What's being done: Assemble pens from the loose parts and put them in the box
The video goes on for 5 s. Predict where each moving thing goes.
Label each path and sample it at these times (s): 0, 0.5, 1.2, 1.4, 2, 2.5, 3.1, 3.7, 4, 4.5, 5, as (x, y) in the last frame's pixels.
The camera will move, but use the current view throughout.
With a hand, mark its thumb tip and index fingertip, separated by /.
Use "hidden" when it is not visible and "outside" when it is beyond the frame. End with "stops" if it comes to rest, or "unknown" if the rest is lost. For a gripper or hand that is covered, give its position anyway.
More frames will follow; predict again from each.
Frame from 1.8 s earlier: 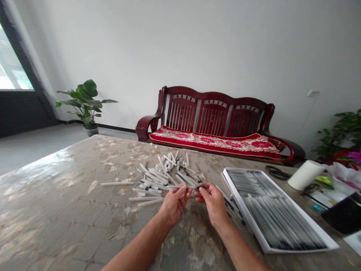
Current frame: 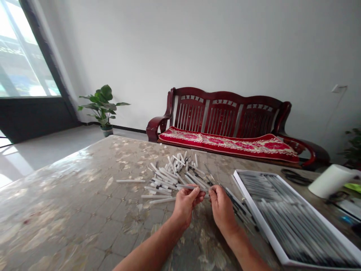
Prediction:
translucent pen barrel: (195, 193) (196, 194) (195, 193) (195, 192) (199, 196) (171, 177) (170, 175) (173, 174) (175, 174) (180, 177) (184, 180)
clear pen cap: hidden hidden hidden hidden hidden hidden (186, 162) (193, 166) (195, 173) (196, 177) (198, 180)
left hand: (201, 188)/(198, 189) (203, 190)/(200, 191) (202, 189)/(199, 191) (202, 189)/(198, 191) (204, 192)/(209, 208) (176, 170)/(175, 173) (169, 170)/(169, 174) (172, 171)/(170, 174) (173, 171)/(172, 175) (180, 174)/(178, 177) (185, 176)/(183, 178)
right hand: (210, 190)/(208, 193) (210, 190)/(209, 199) (209, 190)/(208, 200) (208, 190)/(207, 199) (213, 186)/(214, 199) (202, 175)/(198, 172) (188, 165)/(185, 161) (193, 169)/(192, 167) (194, 173)/(197, 172) (194, 176)/(197, 177) (197, 181)/(197, 179)

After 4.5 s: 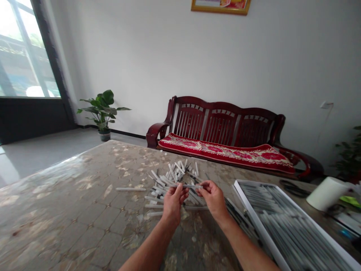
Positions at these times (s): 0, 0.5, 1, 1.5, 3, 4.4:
translucent pen barrel: (183, 186) (187, 189) (193, 188) (206, 199) hidden hidden
translucent pen barrel: hidden hidden hidden hidden (203, 207) (194, 195)
clear pen cap: (199, 187) (201, 190) (206, 190) (222, 197) hidden hidden
left hand: (183, 183)/(181, 186) (189, 185)/(186, 187) (193, 188)/(190, 188) (207, 202)/(204, 197) (204, 212)/(206, 212) (195, 196)/(197, 196)
right hand: (198, 186)/(200, 186) (200, 190)/(200, 189) (206, 192)/(205, 189) (214, 200)/(212, 196) unknown

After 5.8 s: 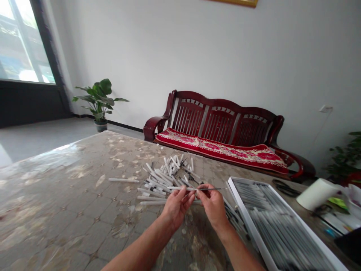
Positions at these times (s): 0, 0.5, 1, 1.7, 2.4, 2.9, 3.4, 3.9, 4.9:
translucent pen barrel: (182, 188) (175, 185) (179, 187) (177, 184) (183, 188) (184, 189) (183, 190) (184, 191) (189, 195)
thin black ink refill: (210, 189) (202, 196) (198, 197) hidden hidden hidden hidden hidden hidden
small pen tip: hidden hidden hidden (199, 187) (199, 190) (199, 191) (200, 190) (198, 193) (201, 197)
left hand: (186, 187)/(186, 190) (180, 183)/(180, 185) (186, 183)/(183, 186) (182, 183)/(182, 185) (188, 187)/(186, 187) (189, 189)/(187, 189) (188, 190)/(187, 189) (191, 189)/(188, 189) (195, 192)/(191, 193)
right hand: (197, 189)/(198, 189) (208, 203)/(200, 198) (210, 207)/(202, 204) (202, 190)/(196, 191) (200, 189)/(199, 189) (200, 190)/(199, 189) (201, 191)/(200, 188) (201, 192)/(199, 190) (203, 192)/(199, 202)

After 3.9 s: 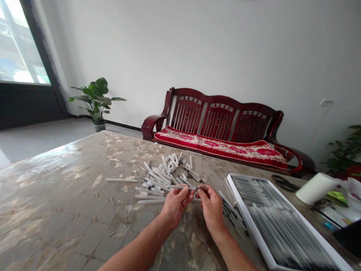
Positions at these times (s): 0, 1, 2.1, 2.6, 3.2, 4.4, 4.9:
translucent pen barrel: (183, 189) (187, 193) (187, 193) (181, 193) (169, 174) (189, 188) (189, 192)
clear pen cap: hidden hidden hidden hidden (185, 174) (204, 194) (200, 196)
left hand: (189, 187)/(187, 187) (193, 190)/(189, 190) (193, 188)/(189, 189) (188, 183)/(190, 196) (173, 171)/(172, 171) (189, 187)/(185, 187) (192, 190)/(188, 190)
right hand: (199, 189)/(198, 188) (201, 189)/(198, 200) (200, 188)/(198, 199) (198, 185)/(197, 198) (185, 176)/(185, 178) (205, 198)/(201, 194) (202, 200)/(197, 195)

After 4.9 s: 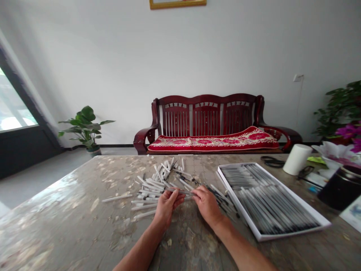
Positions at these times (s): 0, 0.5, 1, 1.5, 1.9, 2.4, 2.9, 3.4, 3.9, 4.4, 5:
translucent pen barrel: (179, 193) (185, 193) (248, 188) (275, 211) (271, 209) (272, 200) hidden hidden hidden hidden hidden
translucent pen barrel: hidden hidden hidden hidden hidden hidden hidden hidden (187, 187) (196, 196) (194, 191)
left hand: (180, 190)/(178, 191) (182, 192)/(181, 192) (194, 199)/(192, 200) (194, 206)/(195, 206) (185, 211)/(188, 210) (182, 210)/(184, 209) (181, 212)/(184, 210) (183, 202)/(187, 200) (181, 192)/(185, 190) (180, 187)/(181, 192) (180, 186)/(180, 188)
right hand: (194, 197)/(189, 193) (194, 200)/(190, 202) (241, 186)/(238, 189) (273, 208)/(269, 208) (269, 208)/(267, 209) (269, 193)/(263, 191) (263, 194)/(249, 195) (199, 187)/(200, 181) (196, 188)/(194, 187) (196, 188)/(192, 187) (211, 188)/(212, 189)

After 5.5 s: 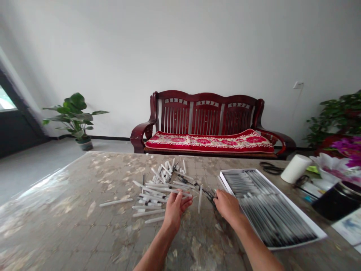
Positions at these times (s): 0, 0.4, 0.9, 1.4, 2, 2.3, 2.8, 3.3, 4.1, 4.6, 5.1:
thin black ink refill: (213, 199) (205, 195) (194, 200) hidden hidden hidden hidden hidden hidden hidden hidden
small pen tip: hidden hidden hidden hidden (196, 186) (195, 190) (192, 192) (195, 193) (196, 196) stops
right hand: (216, 199)/(216, 198) (210, 196)/(207, 198) (202, 200)/(197, 202) (199, 181)/(196, 177) (198, 187)/(197, 187) (196, 191)/(194, 190) (194, 193)/(193, 193) (197, 194)/(192, 190) (196, 195)/(195, 204) (196, 194)/(195, 202) (196, 192)/(195, 204)

